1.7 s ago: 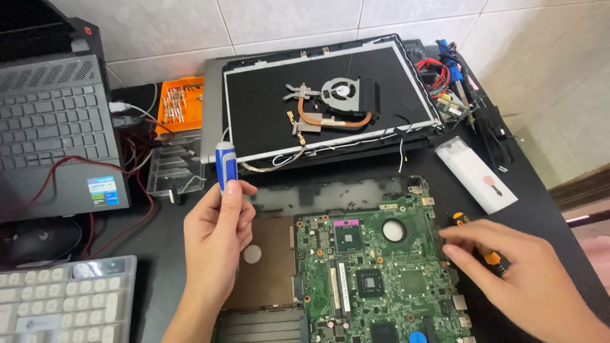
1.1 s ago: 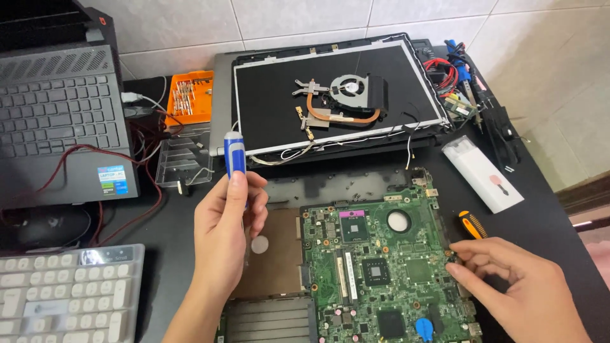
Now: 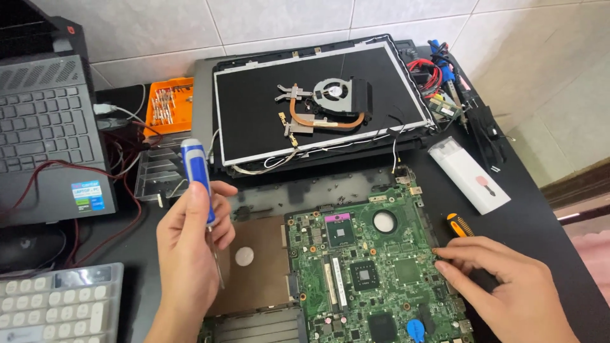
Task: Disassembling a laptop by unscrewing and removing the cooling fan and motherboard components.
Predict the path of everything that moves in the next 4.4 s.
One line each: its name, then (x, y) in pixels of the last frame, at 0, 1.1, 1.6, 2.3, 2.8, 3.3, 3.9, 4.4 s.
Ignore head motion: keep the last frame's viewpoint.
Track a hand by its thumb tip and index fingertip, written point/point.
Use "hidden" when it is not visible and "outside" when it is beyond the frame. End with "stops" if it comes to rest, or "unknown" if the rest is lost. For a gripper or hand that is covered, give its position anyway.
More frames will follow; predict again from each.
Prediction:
blue and grey screwdriver: (201, 191) (264, 174) (261, 171) (272, 182) (272, 182) (272, 182) (279, 179) (273, 180)
left hand: (197, 186)/(236, 198) (278, 183)/(285, 193) (280, 192)/(288, 193) (289, 205)/(259, 226) (295, 207)/(277, 220) (293, 204)/(283, 202) (296, 207)/(288, 192) (301, 210)/(293, 192)
right hand: (442, 270)/(434, 260) (318, 184)/(310, 168) (253, 174)/(244, 150) (245, 188)/(266, 181) (268, 189)/(257, 205) (257, 198)/(236, 155) (257, 189)/(261, 173) (257, 192)/(248, 171)

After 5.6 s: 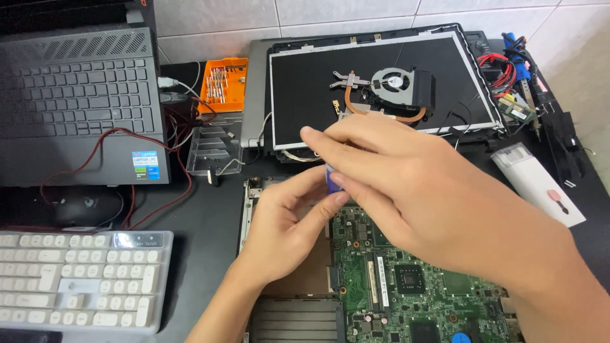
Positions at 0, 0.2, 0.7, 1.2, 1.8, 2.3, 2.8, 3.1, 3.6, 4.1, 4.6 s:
blue and grey screwdriver: (333, 183) (329, 183) (334, 179) (336, 182) (338, 170) (338, 179) (328, 174) (336, 177) (332, 174) stops
left hand: (343, 196)/(356, 178) (354, 207)/(344, 175) (350, 203)/(343, 179) (345, 201)/(340, 166) (344, 200)/(344, 175) (344, 203)/(347, 180) (348, 207)/(339, 180) (340, 201)/(347, 178) (349, 205)/(343, 180) (353, 209)/(343, 189) (351, 205)/(343, 183)
right hand: (348, 177)/(303, 136) (334, 173)/(300, 150) (326, 175)/(308, 147) (347, 168)/(309, 146) (339, 174)/(307, 137) (316, 197)/(315, 168) (321, 179)/(311, 156) (324, 194)/(305, 153) (319, 184)/(309, 154) (318, 187)/(299, 156) (324, 184)/(301, 153)

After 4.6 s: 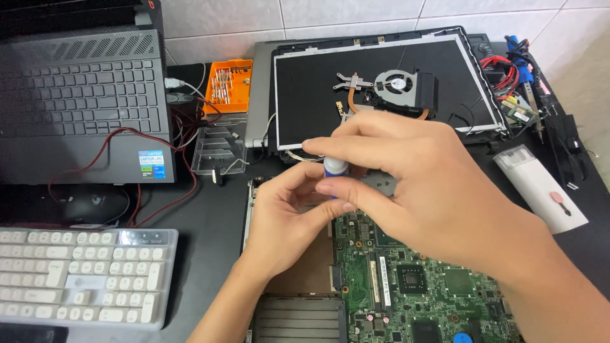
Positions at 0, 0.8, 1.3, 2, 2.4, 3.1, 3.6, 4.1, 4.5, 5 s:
blue and grey screwdriver: (335, 174) (273, 142) (267, 144) (251, 138) (256, 140) (366, 148) (369, 150) (378, 160) (377, 167) (383, 171)
left hand: (354, 204)/(345, 182) (294, 156)/(288, 151) (285, 151)/(280, 149) (269, 145)/(263, 142) (274, 146)/(267, 144) (375, 178)/(381, 169) (376, 180)/(383, 167) (386, 195)/(380, 175) (388, 193)/(386, 193) (377, 187)/(378, 158)
right hand: (327, 182)/(305, 152) (344, 196)/(346, 200) (344, 214)/(368, 226) (324, 304)/(338, 319) (321, 295)/(332, 306) (361, 152)/(358, 127) (362, 154)/(367, 145) (380, 165)/(375, 147) (368, 173)/(387, 192) (391, 156)/(391, 178)

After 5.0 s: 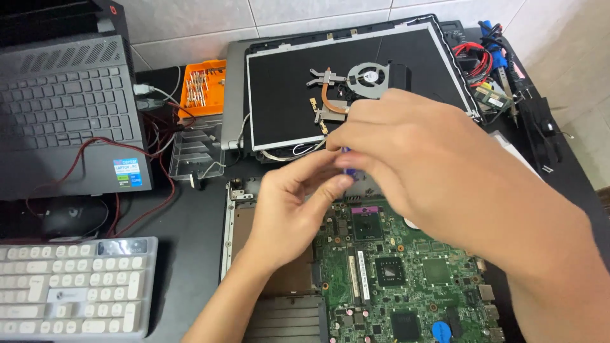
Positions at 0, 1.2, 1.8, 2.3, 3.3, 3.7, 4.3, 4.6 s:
left hand: (347, 184)/(348, 155) (366, 193)/(361, 175) (356, 189)/(360, 165) (357, 190)/(368, 168) (354, 195)/(342, 168) (356, 192)/(361, 171) (361, 197)/(352, 180) (353, 193)/(354, 172)
right hand: (352, 154)/(355, 176) (337, 165)/(324, 144) (355, 160)/(330, 151) (351, 167)/(321, 163) (340, 172)/(313, 126) (340, 168)/(323, 135) (324, 181)/(313, 156) (329, 199)/(313, 138)

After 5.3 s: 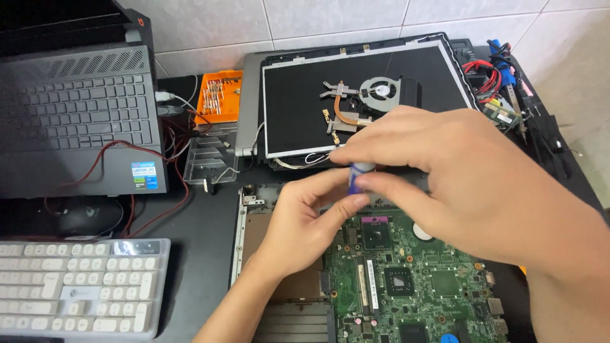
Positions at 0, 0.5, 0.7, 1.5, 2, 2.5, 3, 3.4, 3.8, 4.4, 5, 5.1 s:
blue and grey screwdriver: (357, 180) (359, 180) (350, 178) (352, 175) (345, 178) (275, 149) (267, 146) (244, 141) (249, 143) (261, 150) outside outside
left hand: (363, 200)/(372, 174) (361, 197)/(371, 174) (370, 206)/(362, 180) (363, 199)/(354, 187) (361, 203)/(352, 177) (301, 158)/(286, 153) (294, 150)/(281, 144) (268, 142)/(255, 145) (271, 144)/(258, 148) (285, 161)/(284, 143) outside outside
right hand: (364, 181)/(336, 162) (365, 175)/(328, 152) (348, 178)/(328, 163) (340, 193)/(319, 140) (353, 181)/(313, 142) (361, 219)/(354, 210) (353, 211)/(352, 215) (334, 248)/(349, 261) (300, 317)/(310, 316) (345, 282)/(341, 272) outside/(340, 308) outside/(329, 320)

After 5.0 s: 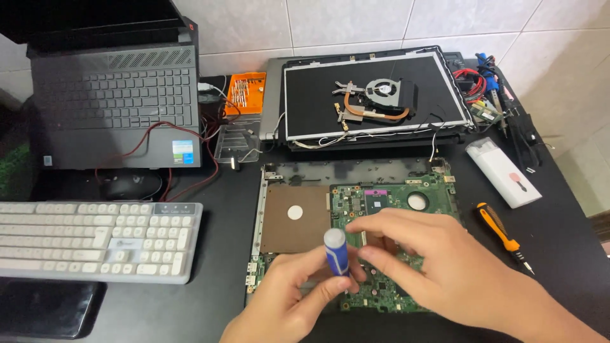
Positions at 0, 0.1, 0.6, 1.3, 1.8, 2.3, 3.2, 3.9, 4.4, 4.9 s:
blue and grey screwdriver: (338, 260) (340, 266) (341, 272) (349, 285) (346, 308) hidden hidden (352, 287) stops
left hand: (349, 275)/(359, 274) (351, 282)/(359, 281) (355, 292)/(358, 288) (371, 299)/(369, 304) (378, 315)/(378, 310) (377, 312)/(378, 316) (367, 309)/(375, 308) (362, 309)/(346, 288) (365, 303)/(356, 282) (369, 301)/(356, 289)
right hand: (367, 253)/(346, 233) (364, 259)/(338, 237) (358, 273)/(334, 243) (356, 290)/(375, 304) (370, 339)/(344, 317) (366, 331)/(361, 316) (371, 325)/(374, 319) (345, 298)/(363, 287) (368, 279)/(350, 279) (336, 299)/(346, 279)

